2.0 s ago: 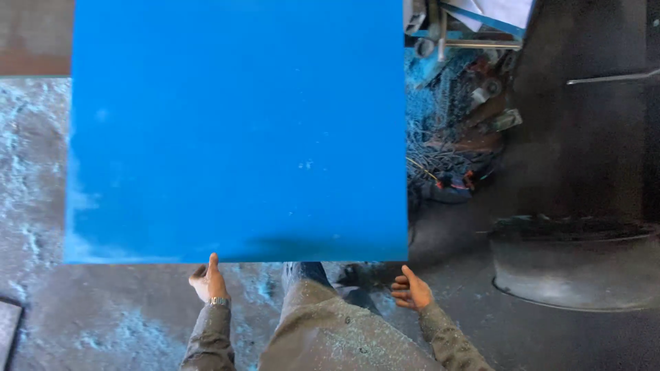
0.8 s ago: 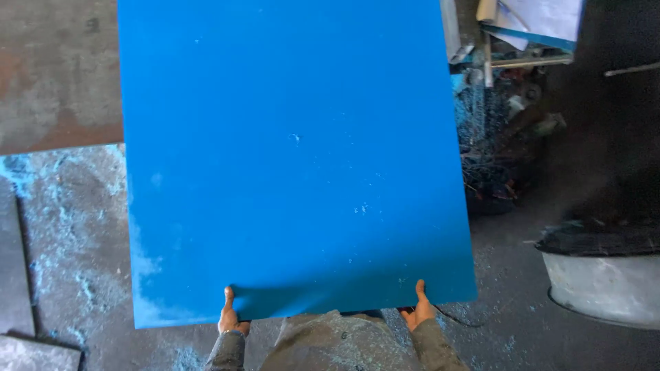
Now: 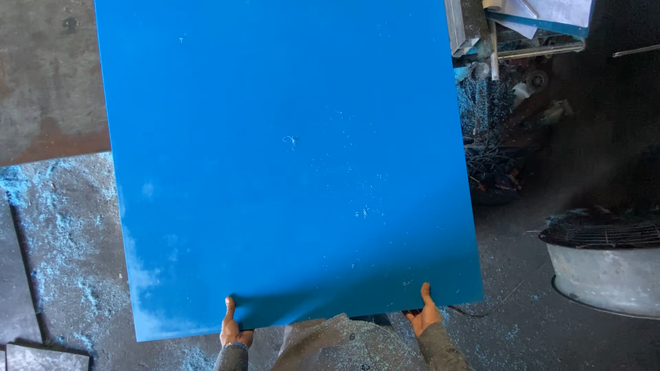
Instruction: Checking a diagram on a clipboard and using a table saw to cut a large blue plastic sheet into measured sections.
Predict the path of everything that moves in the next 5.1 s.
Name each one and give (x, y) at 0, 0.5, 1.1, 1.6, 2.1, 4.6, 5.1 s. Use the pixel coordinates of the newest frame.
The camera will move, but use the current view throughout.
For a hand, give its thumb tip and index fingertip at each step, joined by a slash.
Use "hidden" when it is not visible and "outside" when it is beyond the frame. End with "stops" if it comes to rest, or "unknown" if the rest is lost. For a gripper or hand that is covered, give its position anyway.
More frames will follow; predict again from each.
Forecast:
large blue plastic sheet: (287, 155) (289, 152) (293, 151) (291, 151) (288, 149) (291, 130) (287, 126)
left hand: (226, 300)/(238, 299) (226, 296)/(238, 298) (227, 293)/(239, 294) (228, 294)/(239, 294) (227, 293)/(241, 293) (152, 113)/(107, 121) (148, 112)/(101, 117)

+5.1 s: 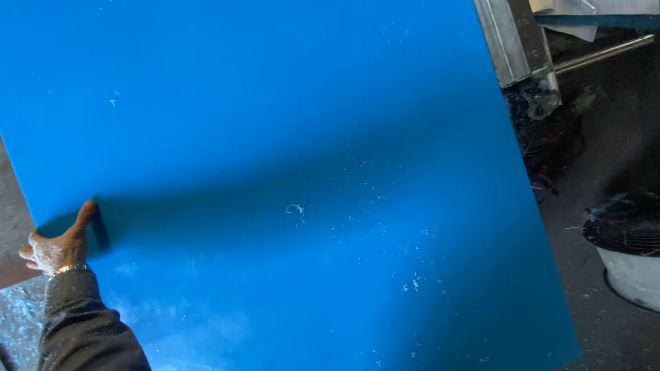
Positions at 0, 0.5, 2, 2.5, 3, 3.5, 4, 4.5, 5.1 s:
large blue plastic sheet: (273, 170) (285, 179) (310, 226) (306, 209) (303, 187) (301, 179) (303, 162) (302, 153) (307, 135)
left hand: (92, 212)/(31, 234) (190, 261)/(141, 250) outside/(304, 369) outside/(303, 351) outside/(300, 320) (291, 364)/(294, 310) (279, 346)/(285, 285) (274, 329)/(281, 267) (272, 305)/(277, 240)

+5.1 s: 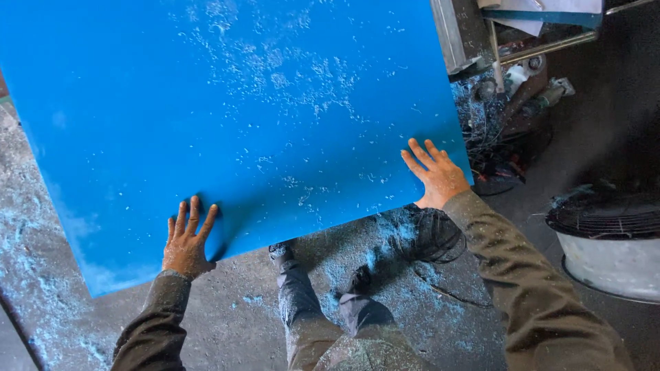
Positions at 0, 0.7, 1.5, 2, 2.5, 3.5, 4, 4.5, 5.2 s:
large blue plastic sheet: (245, 108) (239, 76) (228, 51) (219, 32) (218, 2) outside outside outside outside
left hand: (213, 266)/(217, 206) (205, 230)/(208, 168) (196, 198)/(196, 131) (193, 184)/(191, 116) (190, 158)/(187, 86) (202, 139)/(190, 75) (204, 143)/(181, 77) (197, 128)/(178, 59) (193, 108)/(175, 37)
right hand: (413, 207)/(403, 152) (411, 174)/(397, 116) (405, 137)/(388, 75) (400, 117)/(382, 54) (400, 87)/(379, 22) (399, 70)/(376, 9) (396, 60)/outside (390, 49)/outside (383, 31)/outside

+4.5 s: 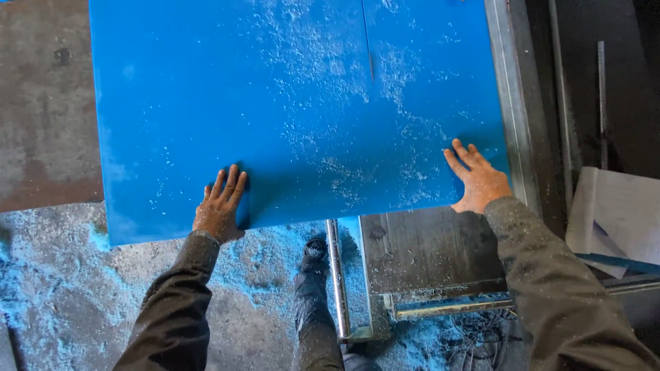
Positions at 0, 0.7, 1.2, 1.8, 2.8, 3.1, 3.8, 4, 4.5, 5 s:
large blue plastic sheet: (297, 101) (298, 94) (296, 113) (292, 123) (247, 148) (248, 136) (229, 117) (226, 122) (254, 143) (290, 118)
narrow blue plastic strip: hidden hidden hidden hidden (437, 137) (435, 112) (407, 57) hidden hidden hidden
left hand: (243, 233)/(245, 174) (245, 214)/(247, 152) (242, 213)/(244, 150) (240, 212)/(241, 150) (240, 214)/(243, 151) (240, 216)/(242, 153) (240, 193)/(235, 128) (239, 199)/(235, 134) (268, 237)/(253, 208) (206, 237)/(204, 238)
right hand: (454, 211)/(445, 150) (451, 193)/(448, 129) (457, 184)/(446, 125) (452, 183)/(443, 124) (456, 177)/(444, 120) (455, 152)/(442, 95) (466, 293)/(470, 268) (393, 341)/(395, 315) (321, 265)/(326, 257) (305, 239)/(308, 239)

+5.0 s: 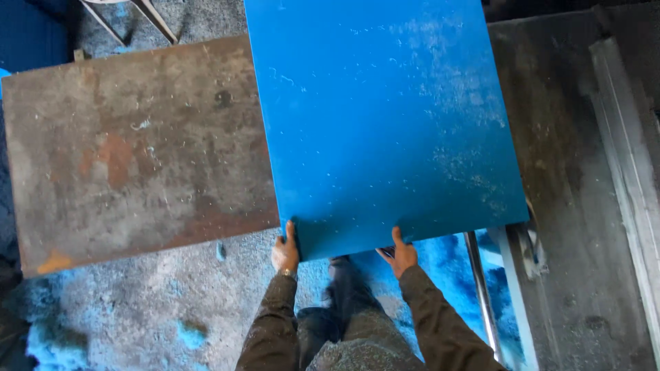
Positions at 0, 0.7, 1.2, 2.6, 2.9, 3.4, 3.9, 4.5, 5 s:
large blue plastic sheet: (382, 113) (348, 173) (351, 195) (348, 268) (360, 288) (351, 310) (363, 309) (364, 341) outside
left hand: (295, 227)/(284, 230) (257, 321)/(254, 317) (261, 266)/(264, 261) outside/(262, 370) outside outside outside outside outside
right hand: (397, 227)/(391, 229) (363, 324)/(366, 320) (407, 325)/(403, 321) outside outside outside outside outside outside

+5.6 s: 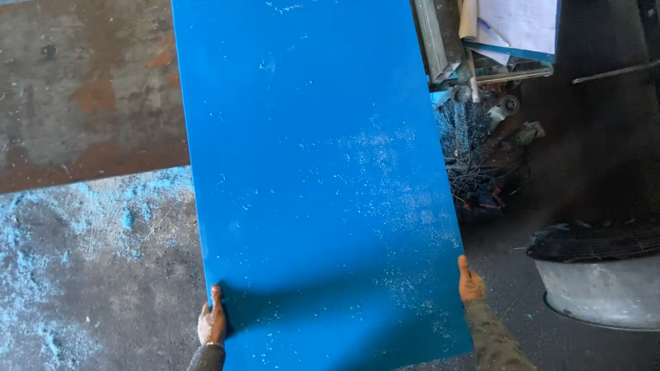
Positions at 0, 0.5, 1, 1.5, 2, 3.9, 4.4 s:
large blue plastic sheet: (320, 175) (334, 168) (328, 159) (328, 161) (323, 153) (344, 168) (343, 152)
left hand: (217, 289)/(211, 297) (230, 268)/(230, 266) (224, 251)/(224, 263) (222, 244)/(221, 252) (218, 239)/(221, 251) (338, 161)/(315, 113) (333, 156)/(309, 110)
right hand: (465, 261)/(445, 267) (471, 269)/(467, 277) (473, 258)/(466, 248) (464, 253)/(461, 256) (463, 252)/(465, 250) (366, 356)/(371, 335) unknown

